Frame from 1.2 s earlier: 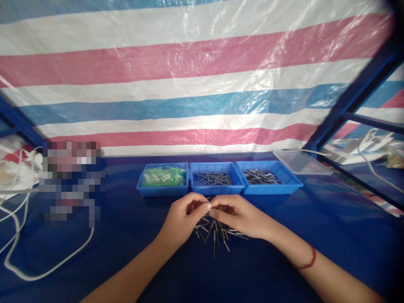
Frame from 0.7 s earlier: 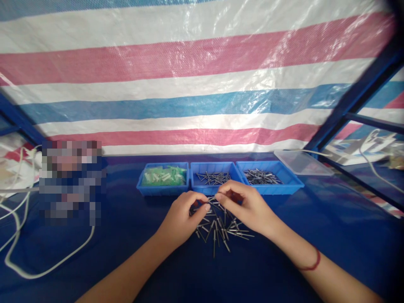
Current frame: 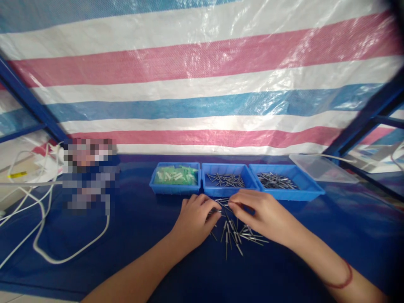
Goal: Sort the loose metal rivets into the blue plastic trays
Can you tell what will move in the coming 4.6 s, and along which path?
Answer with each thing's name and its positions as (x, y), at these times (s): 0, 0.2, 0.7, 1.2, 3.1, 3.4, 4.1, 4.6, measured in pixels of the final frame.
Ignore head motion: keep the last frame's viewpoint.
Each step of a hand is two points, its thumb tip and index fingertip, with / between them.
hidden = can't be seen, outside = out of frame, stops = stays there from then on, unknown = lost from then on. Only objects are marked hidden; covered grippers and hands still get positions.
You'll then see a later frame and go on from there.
left hand: (219, 215)/(221, 212) (217, 212)/(220, 212) (220, 207)/(221, 206) (219, 204)/(217, 200) (229, 259)/(222, 214) (240, 251)/(232, 210) (231, 231)/(235, 209) (226, 214)/(228, 215)
right hand: (232, 206)/(232, 213) (229, 210)/(227, 215) (229, 206)/(224, 209) (225, 207)/(221, 211) unknown

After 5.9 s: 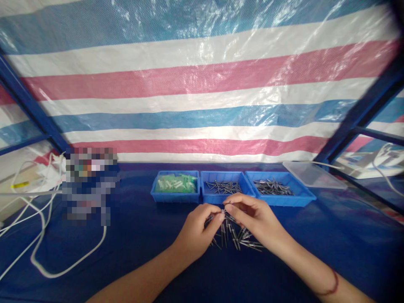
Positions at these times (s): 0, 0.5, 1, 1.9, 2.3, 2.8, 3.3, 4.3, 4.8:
metal rivet: hidden hidden hidden (217, 220) (222, 213) (217, 213) (219, 214) hidden hidden
left hand: (221, 216)/(223, 219) (215, 210)/(216, 213) (230, 243)/(228, 227) (215, 212)/(217, 216) (218, 215)/(221, 216) (222, 218)/(225, 226) (222, 220)/(220, 227) (219, 222)/(224, 222) (232, 243)/(236, 236)
right hand: (226, 208)/(223, 208) (226, 209)/(221, 212) (277, 179)/(280, 178) (221, 226)/(219, 226) (225, 211)/(224, 215) (223, 214)/(220, 218) (223, 212)/(219, 216) (291, 176)/(295, 180) (220, 201)/(219, 205)

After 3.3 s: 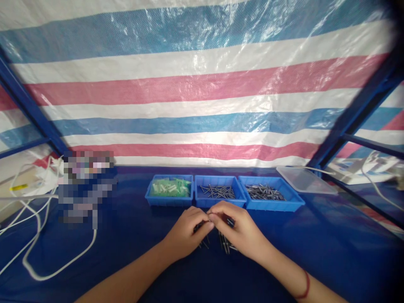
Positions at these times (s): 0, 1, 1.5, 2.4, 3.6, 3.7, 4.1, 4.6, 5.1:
metal rivet: hidden hidden hidden (205, 211) (205, 207) (206, 207) (237, 182) hidden hidden
left hand: (212, 224)/(210, 230) (210, 226)/(215, 226) (221, 246)/(226, 240) (200, 208)/(203, 210) (205, 212)/(208, 216) (204, 211)/(206, 214) (215, 232)/(213, 215) (212, 232)/(212, 233) (207, 217)/(209, 217)
right hand: (212, 216)/(209, 220) (281, 181)/(284, 186) (210, 205)/(210, 209) (206, 215)/(203, 207) (208, 207)/(208, 207) (209, 206)/(207, 208) (243, 186)/(242, 187) (234, 191)/(234, 194) (214, 219)/(215, 220)

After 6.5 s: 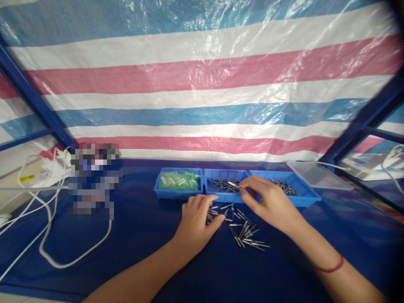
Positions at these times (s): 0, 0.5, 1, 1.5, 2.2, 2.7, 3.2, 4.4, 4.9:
metal rivet: hidden hidden (221, 205) (223, 206) (221, 205) (239, 185) hidden hidden hidden
left hand: (222, 217)/(220, 200) (225, 225)/(226, 226) (217, 208)/(219, 208) (217, 207)/(218, 202) (218, 207)/(220, 208) (223, 219)/(224, 208) (223, 225)/(227, 227) (221, 210)/(222, 216) (222, 211)/(222, 213)
right hand: (243, 191)/(240, 194) (268, 176)/(270, 178) (226, 210)/(224, 212) (227, 208)/(229, 213) (221, 212)/(220, 214) (244, 183)/(243, 187) (276, 174)/(275, 176) (230, 205)/(224, 203) (231, 204)/(227, 204)

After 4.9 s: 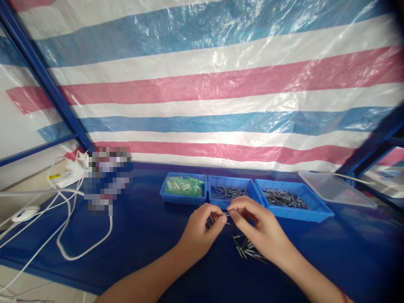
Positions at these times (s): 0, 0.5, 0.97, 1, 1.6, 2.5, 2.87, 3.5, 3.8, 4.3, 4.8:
metal rivet: (227, 213) (254, 189) hidden hidden hidden hidden hidden hidden hidden hidden hidden
metal rivet: hidden hidden hidden hidden hidden hidden (221, 221) (220, 216) (221, 212) (222, 211) hidden
left hand: (223, 219)/(224, 220) (224, 229)/(223, 217) (221, 231)/(224, 228) (220, 231)/(225, 227) (217, 226)/(219, 226) (219, 225)/(217, 227) (215, 224)/(221, 219) (218, 215)/(221, 214) (216, 214)/(217, 216) (218, 214)/(221, 218) (224, 236)/(224, 220)
right hand: (233, 212)/(229, 212) (261, 197)/(259, 198) (283, 191)/(284, 193) (280, 190)/(281, 192) (230, 227)/(230, 230) (227, 228)/(223, 226) (227, 228)/(223, 228) (222, 223)/(221, 227) (225, 215)/(224, 219) (228, 214)/(224, 215) (288, 194)/(292, 200)

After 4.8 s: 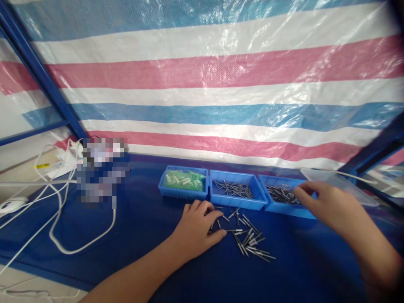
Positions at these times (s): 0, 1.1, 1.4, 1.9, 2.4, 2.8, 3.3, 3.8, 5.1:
pile of loose metal rivets: (246, 236) (246, 236) (246, 236) (246, 236) (246, 236) (246, 236) (243, 231) (242, 231) (225, 227)
metal rivet: hidden (224, 211) (226, 210) (227, 213) (249, 194) hidden hidden hidden hidden
left hand: (225, 232)/(225, 216) (223, 214)/(225, 202) (225, 216)/(227, 202) (227, 220)/(225, 220) (222, 217)/(222, 206) (221, 223)/(223, 220) (218, 231)/(208, 214) (203, 248)/(203, 206) (222, 225)/(225, 225)
right hand: (293, 190)/(297, 196) (228, 213)/(226, 218) (229, 213)/(226, 216) (231, 213)/(227, 215) (259, 199)/(258, 202) (282, 190)/(283, 190) (241, 241)/(232, 222) (259, 260)/(239, 218) (233, 230)/(228, 228)

